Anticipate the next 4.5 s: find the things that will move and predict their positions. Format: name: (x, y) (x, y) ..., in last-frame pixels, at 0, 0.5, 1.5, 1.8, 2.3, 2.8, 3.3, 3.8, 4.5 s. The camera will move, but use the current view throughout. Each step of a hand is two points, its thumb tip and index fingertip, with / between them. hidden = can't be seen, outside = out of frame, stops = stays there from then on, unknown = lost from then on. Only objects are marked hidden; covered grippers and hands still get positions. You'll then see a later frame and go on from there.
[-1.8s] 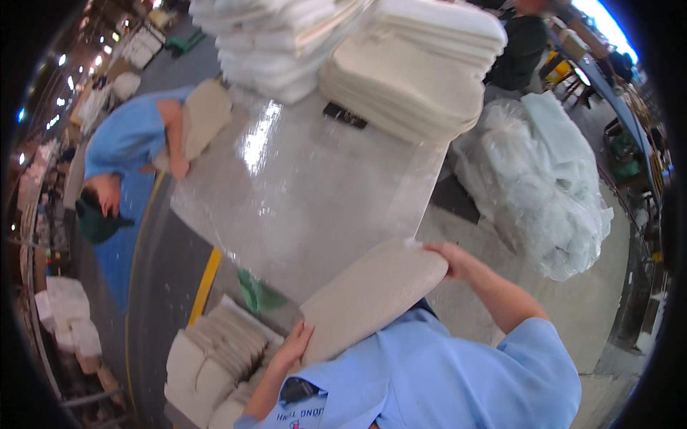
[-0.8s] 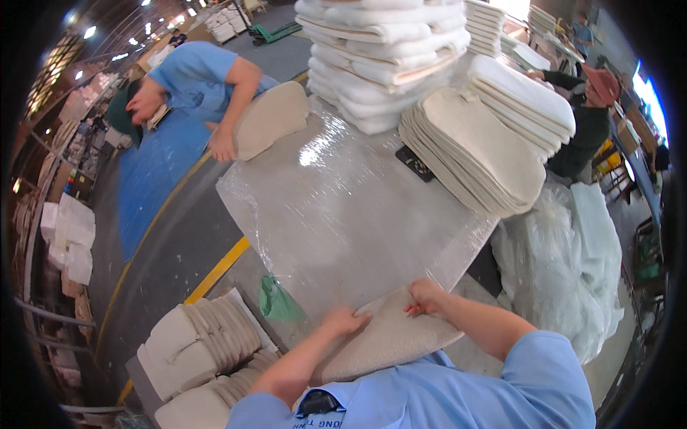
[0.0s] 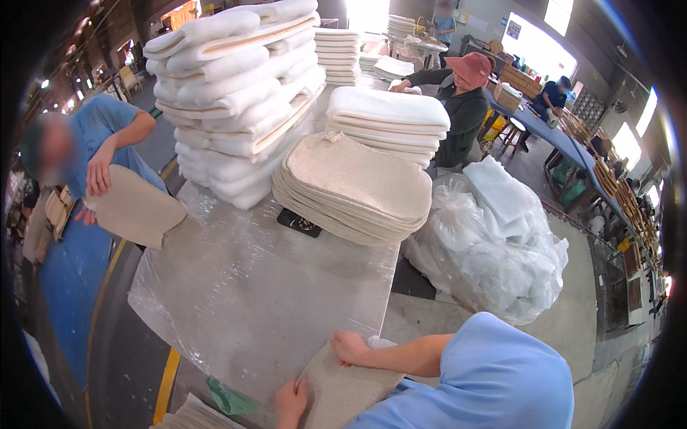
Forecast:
padded panel with beige fabric cover: (346, 386) (347, 401) (356, 403) (340, 388) (327, 382) (306, 363) (310, 368) (319, 353) (326, 337)
left hand: (303, 381)/(297, 385) (290, 393)/(284, 393) (288, 426)/outside (259, 423)/(269, 420) outside/(260, 423) (237, 392)/(230, 384) (255, 405)/(254, 400) (281, 409)/(282, 402) (296, 324)/(308, 323)
right hand: (332, 338)/(334, 346) (340, 338)/(341, 342) (374, 358)/(394, 359) (379, 329)/(382, 335) (395, 328)/(377, 344) (365, 279)/(338, 301) (355, 310)/(341, 293) (343, 287)/(333, 264) (316, 257)/(318, 246)

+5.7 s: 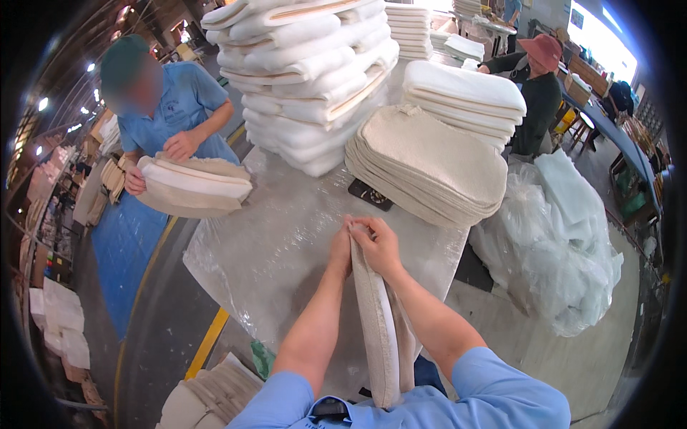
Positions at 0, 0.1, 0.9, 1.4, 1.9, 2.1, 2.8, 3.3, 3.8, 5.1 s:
padded panel with beige fabric cover: (379, 316) (382, 316) (393, 317) (382, 313) (380, 316) (382, 314) (389, 320) (389, 317) (396, 321) (402, 311)
left hand: (344, 215)/(361, 222) (353, 214)/(368, 222) (387, 277)/(372, 253) (392, 339)/(363, 307) (380, 333)/(364, 309) (379, 330)/(365, 308) (361, 287)/(348, 265) (363, 276)/(364, 265) (268, 354)/(268, 353) (313, 285)/(308, 274)
right hand: (358, 229)/(359, 221) (362, 228)/(364, 222) (388, 242)/(386, 238) (375, 254)/(376, 255) (393, 221)/(384, 221) (383, 217)/(381, 214) (365, 272)/(359, 247) (368, 263)/(366, 229) (401, 260)/(394, 244) (443, 221)/(436, 213)

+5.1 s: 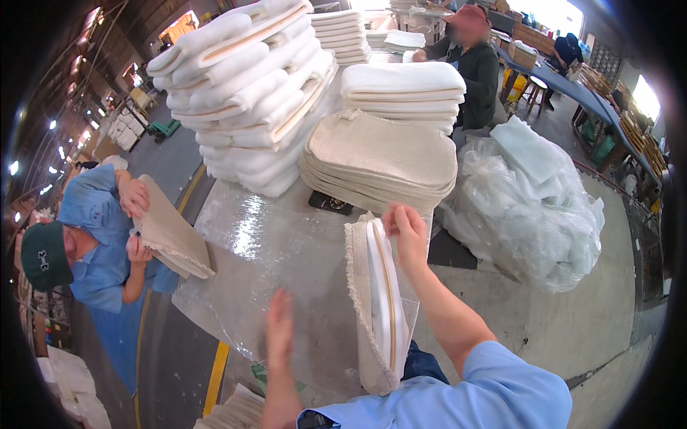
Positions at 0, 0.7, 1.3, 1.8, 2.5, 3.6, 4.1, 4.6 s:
padded panel with beige fabric cover: (378, 306) (356, 322) (358, 312) (357, 309) (349, 309) (336, 289) (335, 287) (335, 283)
left hand: (289, 301)/(283, 292) (328, 239)/(329, 241) (326, 243)/(323, 246) (324, 243)/(318, 240) (321, 264)/(333, 273) (291, 221)/(307, 211) (295, 203)/(299, 197) (309, 239)/(306, 221)
right hand: (394, 211)/(387, 205) (330, 228)/(330, 227) (336, 238)/(336, 238) (324, 242)/(319, 236) (326, 260)/(324, 256) (343, 197)/(328, 197) (319, 202)/(306, 192) (314, 234)/(308, 218)

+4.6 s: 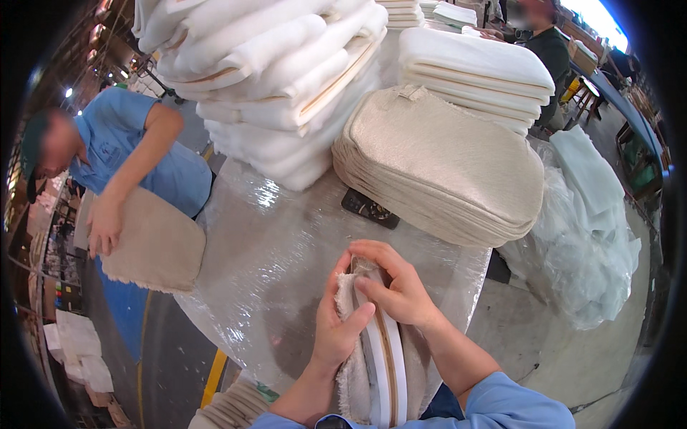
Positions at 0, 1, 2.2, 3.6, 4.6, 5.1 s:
padded panel with beige fabric cover: (381, 354) (383, 364) (342, 341) (428, 357) (431, 361) (428, 352)
left hand: (354, 292)/(351, 254) (351, 285)/(349, 276) (242, 295)/(251, 289) (429, 327)/(408, 291) (437, 325)/(419, 295) (433, 327)/(416, 295)
right hand: (362, 279)/(355, 250) (356, 279)/(352, 272) (478, 341)/(444, 336) (452, 294)/(460, 274) (455, 241)/(454, 241) (425, 245)/(428, 240)

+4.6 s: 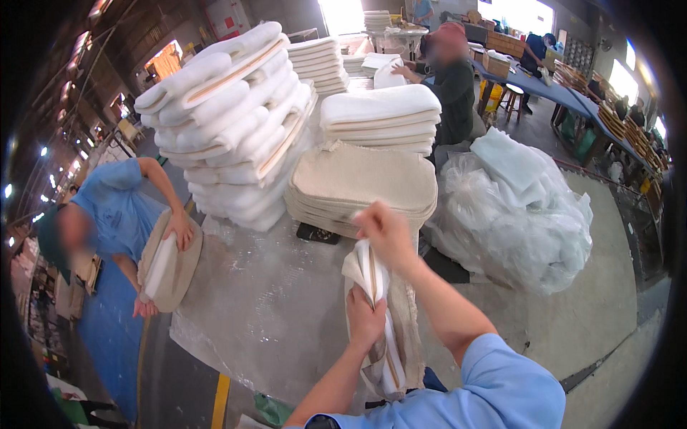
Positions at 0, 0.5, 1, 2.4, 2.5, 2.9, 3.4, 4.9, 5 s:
padded panel with beige fabric cover: (383, 322) (385, 324) (380, 317) (382, 320) (375, 320) (369, 322) (353, 329) (366, 320) (357, 322)
left hand: (384, 299)/(364, 281) (380, 300)/(361, 280) (376, 300)/(356, 278) (366, 299)/(351, 282) (334, 290)/(326, 277) (328, 277)/(335, 273) (257, 362)/(258, 359) (320, 364)/(311, 349) (364, 357)/(332, 335)
right hand: (362, 222)/(364, 224) (359, 243)/(361, 241) (357, 217)/(355, 220) (339, 267)/(337, 263) (339, 270)/(336, 265) (334, 278)/(322, 259) (324, 298)/(317, 246) (323, 272)/(319, 257) (340, 254)/(343, 235)

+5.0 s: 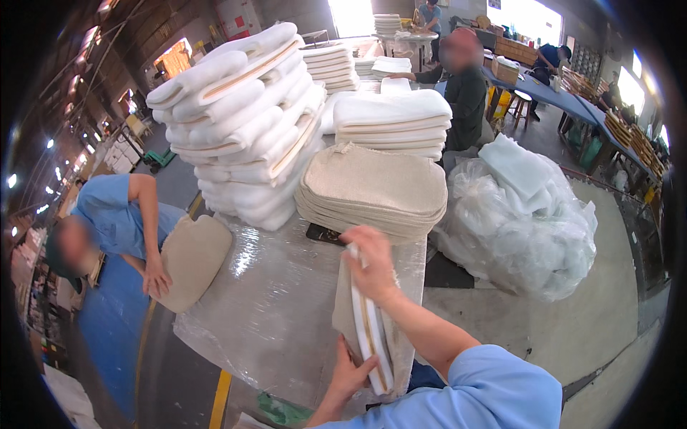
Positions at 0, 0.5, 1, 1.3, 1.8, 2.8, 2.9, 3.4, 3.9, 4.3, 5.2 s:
padded panel with beige fabric cover: (368, 322) (372, 319) (372, 321) (366, 326) (375, 328) (381, 329) (380, 328) (380, 331) (377, 326) (375, 319) (373, 321)
left hand: (372, 357)/(341, 334) (372, 335)/(356, 322) (348, 322)/(354, 315) (360, 316)/(351, 306) (363, 307)/(350, 288) (371, 256)/(377, 251) (370, 259)/(377, 249) (369, 252)/(377, 250) (362, 264)/(370, 266) (350, 260)/(357, 258) (335, 218)/(347, 219)
right hand: (355, 254)/(359, 235) (381, 304)/(375, 306) (379, 314)/(372, 316) (374, 320)/(369, 318) (377, 268)/(383, 262) (372, 263)/(371, 260) (373, 262)/(372, 261) (374, 258)/(373, 265) (366, 284)/(376, 287) (380, 234)/(368, 249) (392, 221)/(372, 230)

